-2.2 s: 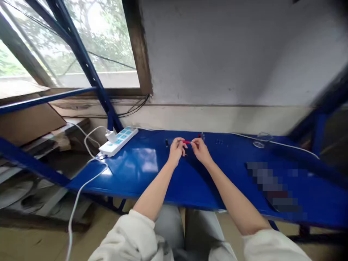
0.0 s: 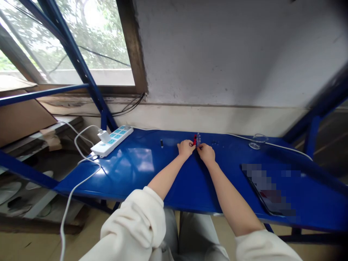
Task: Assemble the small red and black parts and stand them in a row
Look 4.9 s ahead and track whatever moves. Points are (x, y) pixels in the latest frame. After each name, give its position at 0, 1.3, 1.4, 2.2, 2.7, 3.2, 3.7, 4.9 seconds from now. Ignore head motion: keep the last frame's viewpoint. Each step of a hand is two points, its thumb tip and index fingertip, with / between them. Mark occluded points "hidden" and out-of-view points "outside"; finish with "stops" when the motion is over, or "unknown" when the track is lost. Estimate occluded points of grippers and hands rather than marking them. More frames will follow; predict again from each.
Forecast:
black cap: (162, 143) (162, 143) (162, 143) (161, 143) (162, 144) (164, 143) (177, 143) (182, 145)
small clear tube: (198, 146) (204, 146) (206, 145) (205, 143) (207, 142) (199, 146) hidden hidden
small clear tube: (162, 146) hidden hidden hidden hidden hidden (182, 143) (186, 145)
left hand: (195, 145)/(194, 145) (165, 143)/(154, 137) (164, 143)/(153, 137) (164, 144)/(163, 145) (164, 145)/(164, 146) (167, 144)/(165, 146) (179, 144)/(178, 142) (180, 143)/(180, 150)
right hand: (198, 147)/(198, 148) (200, 150)/(203, 153) (201, 150)/(205, 153) (204, 146)/(207, 146) (207, 147)/(209, 147) (197, 148)/(199, 148) (194, 143)/(195, 150) (188, 144)/(188, 150)

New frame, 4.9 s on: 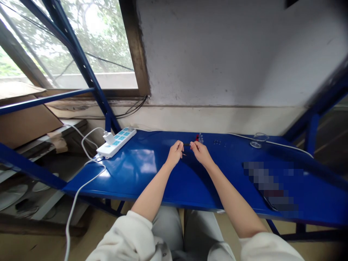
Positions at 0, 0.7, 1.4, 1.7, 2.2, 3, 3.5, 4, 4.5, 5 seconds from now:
black cap: (185, 144) (183, 145) (182, 143) (175, 142) (196, 145) (195, 145) (194, 146) (183, 147) stops
small clear tube: (189, 145) (188, 146) (188, 145) (194, 145) (202, 148) stops
left hand: (183, 143)/(183, 149) (181, 141)/(179, 151) (185, 143)/(186, 142) (176, 139)/(176, 140) (199, 146)/(197, 148) (197, 151)/(201, 145) (192, 148)/(195, 146) (184, 148)/(184, 147) stops
right hand: (191, 143)/(191, 150) (190, 145)/(190, 148) (190, 147)/(188, 145) (197, 151)/(196, 150) (201, 150)/(202, 151) (201, 152)/(203, 151) (201, 151)/(203, 151) (201, 151)/(202, 151) (201, 150)/(202, 151) (197, 150)/(198, 149)

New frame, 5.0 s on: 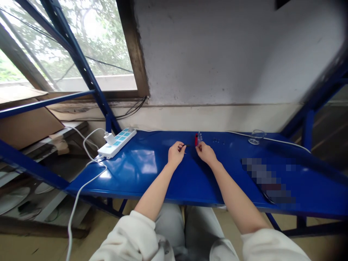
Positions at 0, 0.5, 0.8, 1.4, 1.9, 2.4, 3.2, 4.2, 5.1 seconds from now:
black cap: (184, 146) (185, 144) (186, 144) (187, 143) (191, 146) (188, 146) (164, 144) stops
small clear tube: (200, 146) (192, 144) (192, 145) (191, 145) (193, 147) hidden hidden hidden (162, 148)
left hand: (185, 146)/(184, 146) (184, 144)/(183, 145) (184, 144)/(184, 146) (186, 146)/(186, 138) (189, 149)/(192, 144) (188, 147)/(188, 145) (166, 147)/(164, 148) (164, 150)/(161, 147) (195, 144)/(195, 144)
right hand: (197, 148)/(198, 148) (194, 151)/(195, 150) (193, 151)/(195, 151) (194, 151)/(195, 151) (194, 149)/(194, 149) (192, 150)/(191, 149) (189, 150)/(188, 147) (202, 148)/(202, 150) (200, 146)/(201, 146)

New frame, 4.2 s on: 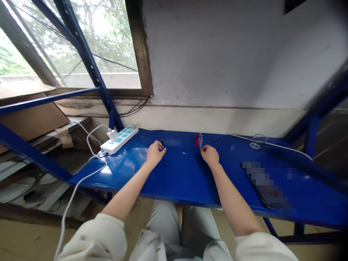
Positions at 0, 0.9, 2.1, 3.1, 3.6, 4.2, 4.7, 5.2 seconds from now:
red cap: (197, 144) (196, 143) (190, 145) (190, 146) (175, 145) (167, 144) stops
small clear tube: hidden (201, 145) (193, 147) (181, 148) (174, 148) (167, 147) stops
left hand: (165, 149)/(161, 146) (195, 145)/(195, 145) (187, 145)/(188, 143) (185, 145)/(186, 142) (146, 139)/(152, 140) (149, 139)/(153, 140) (173, 143)/(175, 142) (193, 148)/(199, 138)
right hand: (202, 149)/(202, 151) (200, 147)/(201, 147) (196, 150)/(196, 151) (189, 149)/(188, 148) (173, 148)/(174, 149) (167, 147)/(167, 147) (188, 146)/(188, 149) (201, 147)/(202, 145)

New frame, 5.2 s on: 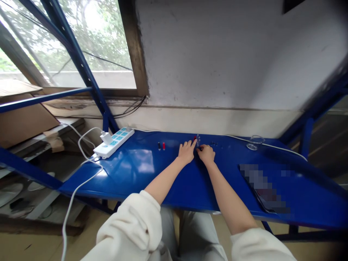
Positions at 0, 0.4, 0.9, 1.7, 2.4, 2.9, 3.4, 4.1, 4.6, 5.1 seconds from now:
red cap: (195, 140) (193, 144) (185, 147) (185, 148) (187, 146) (188, 145) (184, 145) (168, 146) stops
small clear tube: hidden (198, 145) (198, 146) (190, 148) (189, 148) hidden hidden (168, 150) stops
left hand: (191, 150)/(196, 140) (191, 145)/(192, 145) (183, 148)/(183, 148) (182, 149)/(182, 149) (184, 151)/(187, 142) (185, 154)/(189, 143) (164, 141)/(166, 138) (149, 144)/(150, 144) (192, 148)/(195, 136) (194, 145)/(198, 139)
right hand: (198, 149)/(200, 147) (198, 147)/(199, 147) (198, 147)/(199, 146) (191, 150)/(191, 151) (190, 149)/(191, 150) (189, 150)/(189, 149) (183, 150)/(184, 150) (167, 150)/(169, 150) (200, 144)/(199, 143) (199, 148)/(199, 145)

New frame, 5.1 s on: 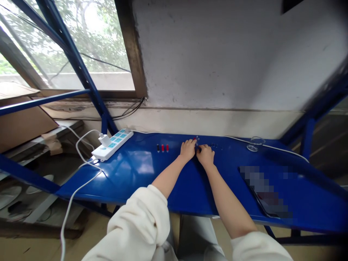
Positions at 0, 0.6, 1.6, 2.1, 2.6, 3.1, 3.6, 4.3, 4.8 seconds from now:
black cap: (192, 142) (191, 142) (178, 149) (178, 148) (178, 148) (179, 148) (180, 149) (184, 148) (176, 145)
small clear tube: (196, 144) (196, 146) (189, 145) (188, 145) (189, 145) (189, 145) (189, 146) (188, 147) hidden
left hand: (194, 146)/(197, 140) (192, 143)/(193, 140) (178, 147)/(177, 147) (178, 147)/(176, 147) (178, 147)/(176, 147) (179, 147)/(177, 147) (179, 147)/(178, 147) (183, 149)/(180, 147) (165, 143)/(166, 143)
right hand: (199, 149)/(198, 147) (194, 150)/(194, 145) (190, 147)/(189, 147) (193, 142)/(192, 144) (194, 142)/(194, 144) (195, 142)/(195, 144) (195, 142)/(195, 144) (189, 146)/(188, 147) (176, 149)/(178, 149)

